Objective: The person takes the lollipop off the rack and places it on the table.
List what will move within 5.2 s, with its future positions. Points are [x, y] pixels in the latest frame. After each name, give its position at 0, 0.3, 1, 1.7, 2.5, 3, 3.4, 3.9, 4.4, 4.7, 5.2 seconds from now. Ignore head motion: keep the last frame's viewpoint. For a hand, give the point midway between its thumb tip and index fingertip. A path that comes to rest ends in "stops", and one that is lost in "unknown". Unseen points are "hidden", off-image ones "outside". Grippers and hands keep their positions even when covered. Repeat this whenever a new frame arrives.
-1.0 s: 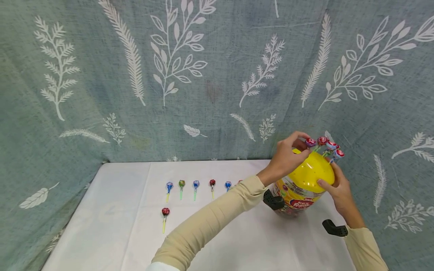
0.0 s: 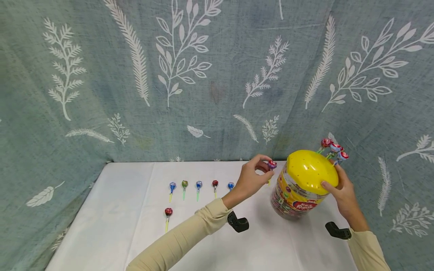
purple lollipop with yellow stick: [271, 166] [259, 172] [233, 185] [212, 197] [192, 204] [185, 208] [183, 211] [183, 213] [185, 213] stops
left hand: [264, 166] [252, 172] [225, 185] [205, 197] [185, 204] [177, 208] [176, 212] [176, 212] [176, 212] [175, 211] [181, 205]

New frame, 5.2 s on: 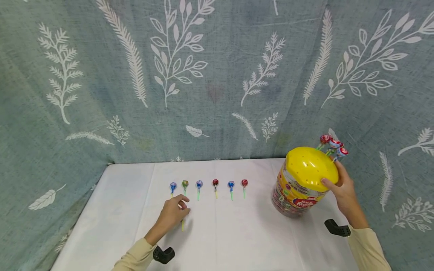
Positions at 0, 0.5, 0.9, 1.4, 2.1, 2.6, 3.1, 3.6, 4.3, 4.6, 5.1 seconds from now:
red lollipop with green stick: [325, 139] [325, 139] [325, 139] [325, 139] [325, 139] [325, 139] [325, 139] [325, 140] [321, 136] [307, 140] [292, 148]
left hand: [182, 204] [198, 192] [216, 181] [236, 170] [272, 153] [295, 147] [310, 141] [314, 138] [311, 137] [298, 140] [283, 148]

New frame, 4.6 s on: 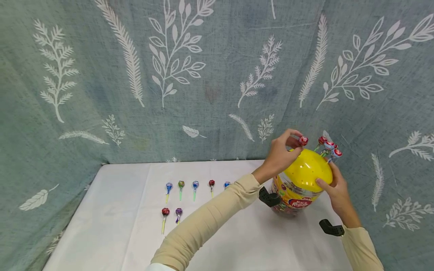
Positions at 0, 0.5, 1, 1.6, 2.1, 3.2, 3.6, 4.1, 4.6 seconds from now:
red lollipop with green stick: [303, 142] [288, 149] [271, 160] [247, 178] [231, 189] [197, 203] [194, 209] [195, 214] [195, 215]
left hand: [294, 142] [279, 149] [263, 161] [240, 178] [225, 189] [191, 203] [187, 209] [188, 215] [189, 215]

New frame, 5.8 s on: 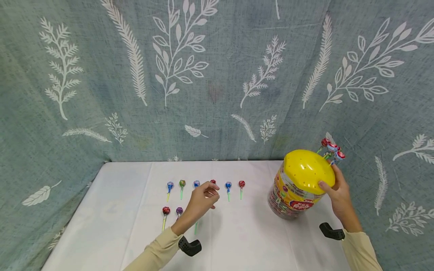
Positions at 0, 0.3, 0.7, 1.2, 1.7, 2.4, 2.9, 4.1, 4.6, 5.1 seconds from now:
light blue lollipop with yellow stick: [339, 156] [339, 156] [339, 156] [339, 156] [339, 156] [339, 156] [338, 155] [337, 155] [315, 157] [295, 163]
left hand: [212, 192] [228, 183] [246, 173] [268, 163] [291, 154] [324, 156] [329, 157] [329, 157] [309, 159] [288, 164]

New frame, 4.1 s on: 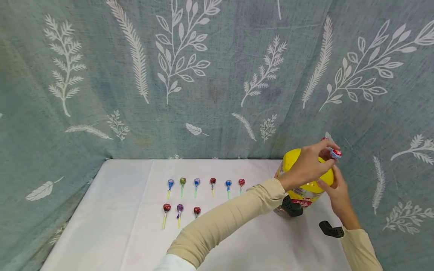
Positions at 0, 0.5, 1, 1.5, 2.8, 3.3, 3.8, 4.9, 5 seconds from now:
light blue lollipop with yellow stick: [336, 154] [314, 156] [294, 161] [275, 170] [231, 189] [222, 198] [214, 204] [212, 209] [213, 209]
left hand: [327, 156] [308, 157] [288, 162] [269, 170] [226, 189] [216, 198] [209, 204] [206, 208] [206, 208]

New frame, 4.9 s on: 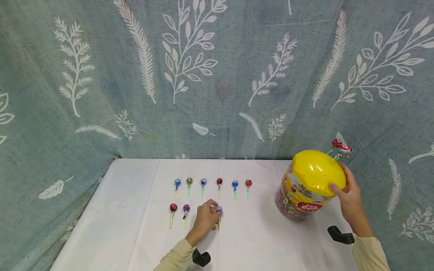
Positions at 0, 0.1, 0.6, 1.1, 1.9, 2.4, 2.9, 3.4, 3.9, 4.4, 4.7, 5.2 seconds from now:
light blue and red lollipop with yellow stick: [344, 149] [344, 149] [344, 149] [344, 149] [344, 149] [344, 149] [344, 149] [344, 150] [343, 147] [329, 141] [307, 145] [283, 165]
left hand: [213, 208] [212, 208] [212, 201] [237, 182] [277, 158] [303, 151] [328, 145] [339, 150] [337, 146] [325, 140] [305, 145] [279, 164]

